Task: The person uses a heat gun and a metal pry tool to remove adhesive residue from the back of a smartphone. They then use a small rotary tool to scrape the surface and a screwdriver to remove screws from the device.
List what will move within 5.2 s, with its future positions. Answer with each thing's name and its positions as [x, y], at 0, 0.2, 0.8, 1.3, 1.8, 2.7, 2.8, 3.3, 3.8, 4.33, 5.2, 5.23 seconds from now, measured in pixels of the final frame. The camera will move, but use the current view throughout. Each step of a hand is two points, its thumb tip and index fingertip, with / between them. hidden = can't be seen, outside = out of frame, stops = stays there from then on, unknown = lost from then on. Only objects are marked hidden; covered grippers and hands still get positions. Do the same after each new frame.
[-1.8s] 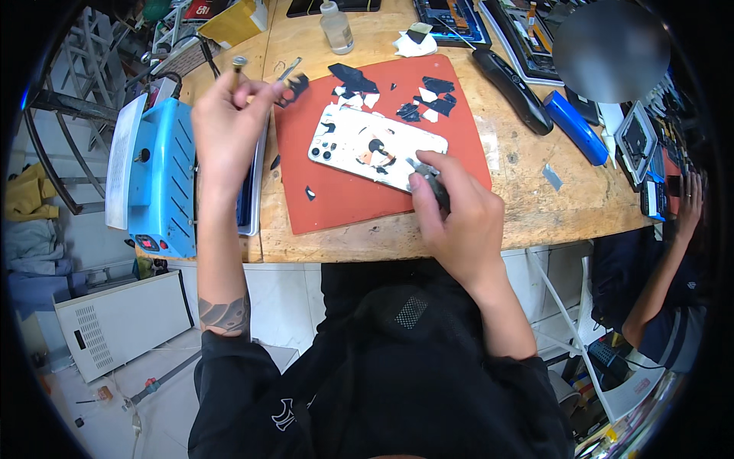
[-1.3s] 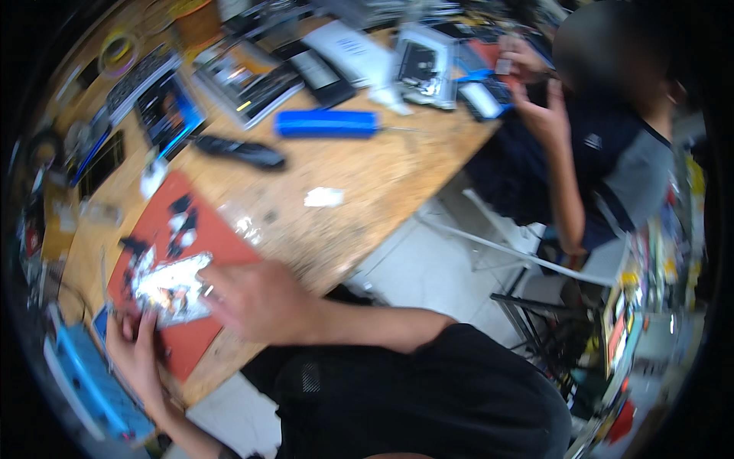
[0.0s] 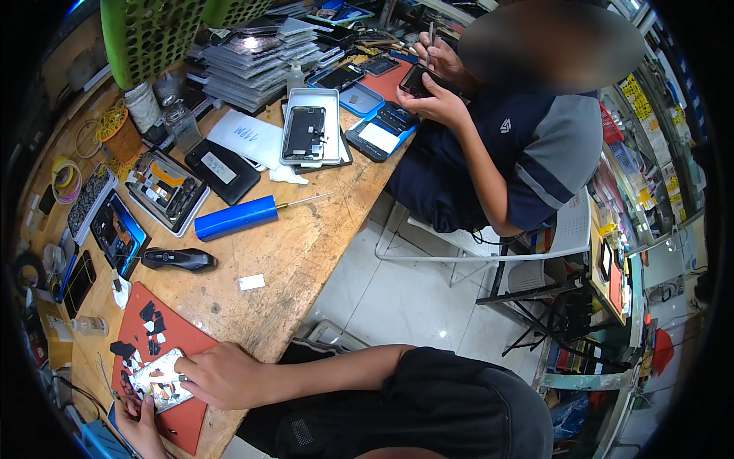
white smartphone with stripped back: [162, 382] [163, 381] [163, 380] [163, 380] [166, 378] [170, 377] [174, 377] [200, 378] [198, 386] [197, 388] [201, 384] [201, 383]
flat metal pry tool with dark handle: [181, 378] [182, 377] [183, 375] [183, 375] [185, 372] [182, 357] [188, 358] [223, 365] [152, 348] [153, 355] [161, 360] [163, 362]
gold precision screwdriver: hidden hidden hidden hidden hidden [133, 387] [134, 386] [143, 383] [150, 378] [147, 378] [133, 375] [134, 375]
left hand: [143, 399]/[134, 409] [145, 397]/[135, 401] [143, 396]/[142, 401] [146, 397]/[143, 401] [146, 391]/[143, 396] [144, 382]/[137, 383] [144, 378]/[135, 375] [150, 378]/[141, 377] [162, 380]/[155, 374] [156, 378]/[152, 375] [142, 377]/[142, 375] [141, 376]/[140, 373]
right hand: [189, 385]/[188, 370] [190, 385]/[189, 369] [190, 382]/[188, 366] [192, 381]/[188, 365] [191, 378]/[189, 364] [207, 395]/[185, 340] [210, 392]/[194, 343] [236, 404]/[218, 354] [174, 380]/[164, 354] [171, 375]/[157, 354] [174, 373]/[165, 364] [176, 372]/[166, 365]

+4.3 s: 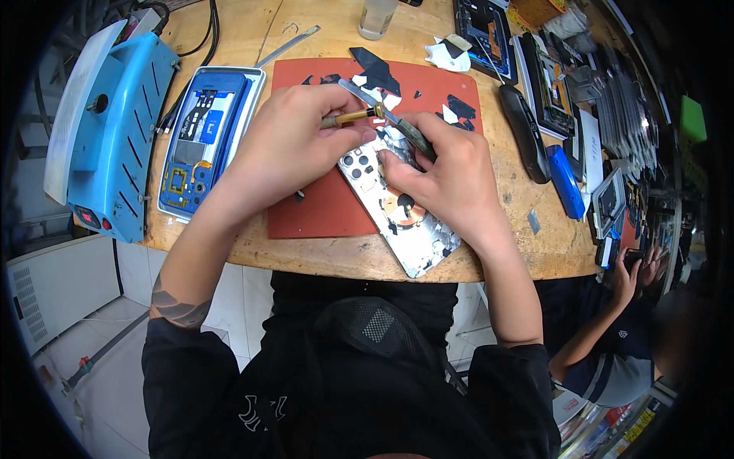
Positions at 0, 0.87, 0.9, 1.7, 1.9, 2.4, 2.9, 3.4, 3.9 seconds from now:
flat metal pry tool with dark handle: [398, 122] [396, 134] [393, 137] [383, 127] [402, 122] [447, 98] [441, 109] [418, 105] [414, 110]
gold precision screwdriver: [350, 117] [324, 90] [326, 91] [293, 67] [308, 78] [357, 117] [367, 139] [365, 106] hidden
left hand: [365, 134]/[355, 123] [336, 106]/[328, 103] [339, 105]/[333, 101] [323, 90]/[310, 86] [339, 102]/[326, 97] [374, 140]/[367, 119] [362, 146]/[375, 134] [378, 120]/[372, 109] [379, 128]/[382, 118]
right hand: [384, 156]/[399, 127] [387, 158]/[390, 141] [389, 160]/[390, 143] [394, 160]/[393, 142] [400, 158]/[405, 147] [422, 124]/[425, 114] [423, 134]/[434, 131] [409, 127]/[430, 131] [412, 121]/[420, 116]

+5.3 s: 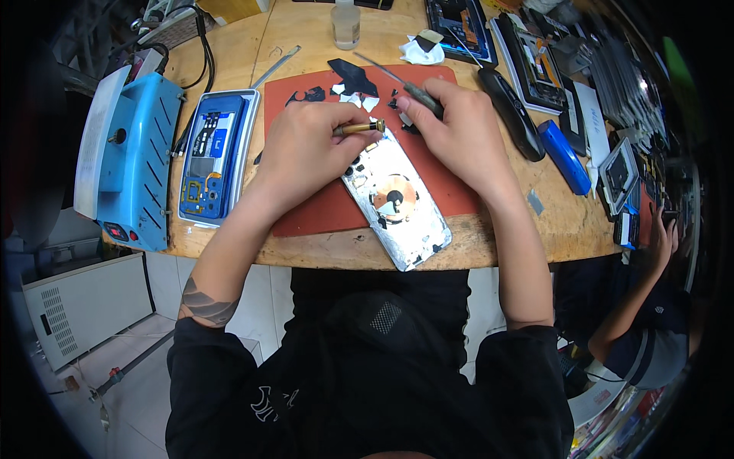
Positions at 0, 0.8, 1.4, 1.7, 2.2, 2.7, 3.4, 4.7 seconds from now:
flat metal pry tool with dark handle: [408, 87] [402, 228] [435, 277] [435, 293] [437, 290] [472, 227] [452, 263] [396, 145]
gold precision screwdriver: [356, 127] [315, 105] [359, 224] [359, 242] [345, 227] [295, 176] [350, 234] [340, 227]
left hand: [370, 137]/[364, 124] [325, 110]/[313, 110] [356, 224]/[381, 199] [346, 239]/[385, 223] [343, 217]/[362, 208] [300, 173]/[312, 154] [341, 233]/[377, 208] [328, 215]/[349, 188]
right hand: [400, 101]/[420, 108] [409, 232]/[398, 208] [423, 247]/[424, 229] [416, 272]/[423, 242] [444, 269]/[428, 250] [444, 220]/[445, 214] [456, 258]/[430, 237] [381, 167]/[392, 158]

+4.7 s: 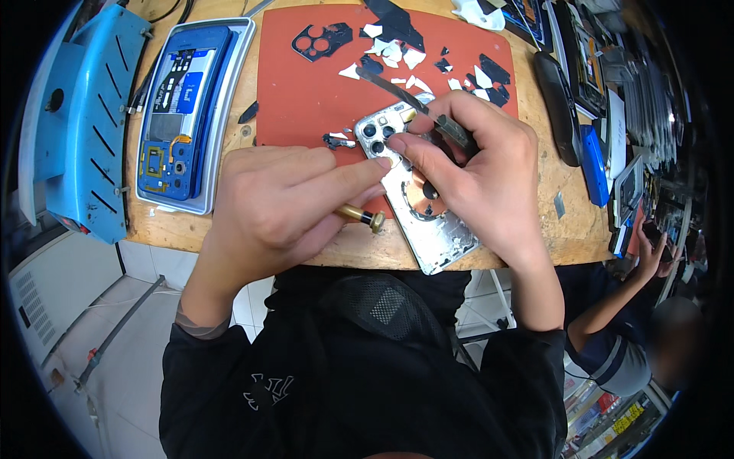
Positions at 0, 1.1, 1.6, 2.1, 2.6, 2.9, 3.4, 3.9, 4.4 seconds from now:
flat metal pry tool with dark handle: [436, 117] [444, 100] [457, 90] [408, 73] [402, 74] [406, 73] [419, 81] [426, 85] [434, 88]
gold precision screwdriver: [354, 215] [348, 157] [362, 137] [370, 149] [362, 161] [333, 175] [286, 193] [300, 199] [344, 200]
left hand: [337, 195]/[373, 166] [346, 160]/[360, 143] [355, 144]/[354, 126] [361, 147]/[366, 130] [350, 156]/[358, 138] [319, 173]/[336, 151] [278, 194]/[289, 182] [287, 194]/[294, 185] [322, 188]/[347, 171]
right hand: [411, 140]/[428, 132] [410, 124]/[419, 120] [439, 109]/[442, 106] [397, 115]/[408, 91] [401, 127]/[407, 109] [404, 131]/[409, 111] [393, 133]/[415, 111] [402, 132]/[419, 114] [405, 120]/[414, 118]

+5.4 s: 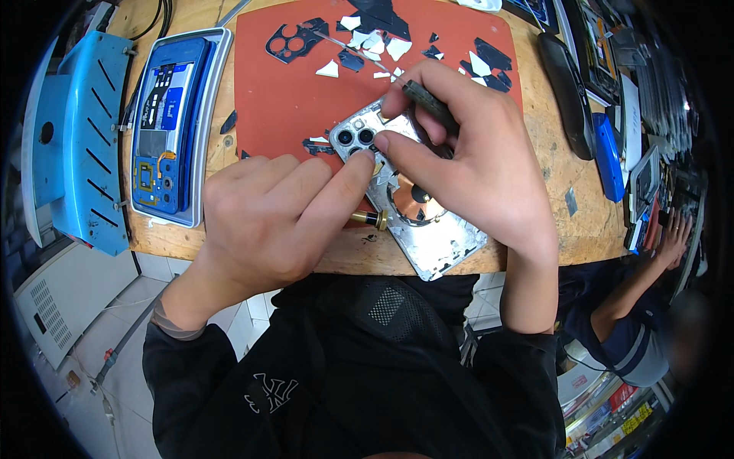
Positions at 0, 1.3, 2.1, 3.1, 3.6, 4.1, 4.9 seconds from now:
flat metal pry tool with dark handle: [407, 86] [496, 203] [481, 232] [466, 213] stops
gold precision screwdriver: [360, 217] [351, 168] [352, 183] [365, 160] [367, 164] [363, 164] [317, 145]
left hand: [346, 204]/[356, 157] [349, 177]/[380, 153] [352, 180]/[376, 160] [371, 170]/[367, 158] [371, 168]/[370, 159] [365, 170]/[364, 159] [337, 149]/[325, 135]
right hand: [392, 139]/[402, 111] [465, 226]/[490, 207] [473, 238]/[479, 221] [470, 230]/[483, 215] [471, 232]/[478, 218] [468, 228]/[480, 216] [470, 227]/[485, 217]

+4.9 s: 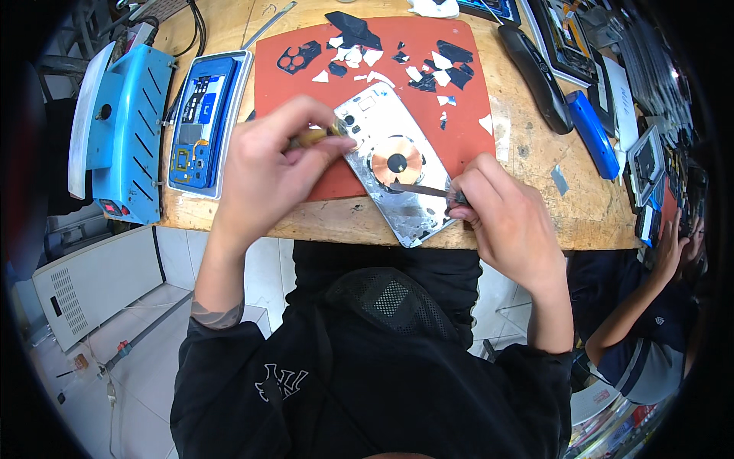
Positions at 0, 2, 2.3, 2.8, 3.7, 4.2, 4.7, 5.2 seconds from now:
flat metal pry tool with dark handle: [447, 195] [443, 231] [460, 184] [456, 215] [474, 138] [454, 195] [481, 142] [482, 207]
gold precision screwdriver: [315, 135] [348, 144] [281, 110] [300, 122] [344, 149] [355, 147] [359, 147] [356, 152]
left hand: [332, 139]/[321, 127] [351, 150]/[345, 138] [309, 112]/[302, 103] [328, 128]/[319, 117] [356, 153]/[350, 138] [340, 149]/[345, 135] [345, 148]/[346, 137] [340, 149]/[351, 136]
right hand: [457, 208]/[467, 194] [445, 225]/[438, 207] [463, 188]/[461, 174] [456, 205]/[450, 188] [468, 147]/[470, 137] [461, 201]/[463, 187] [472, 151]/[486, 148] [471, 200]/[470, 182]

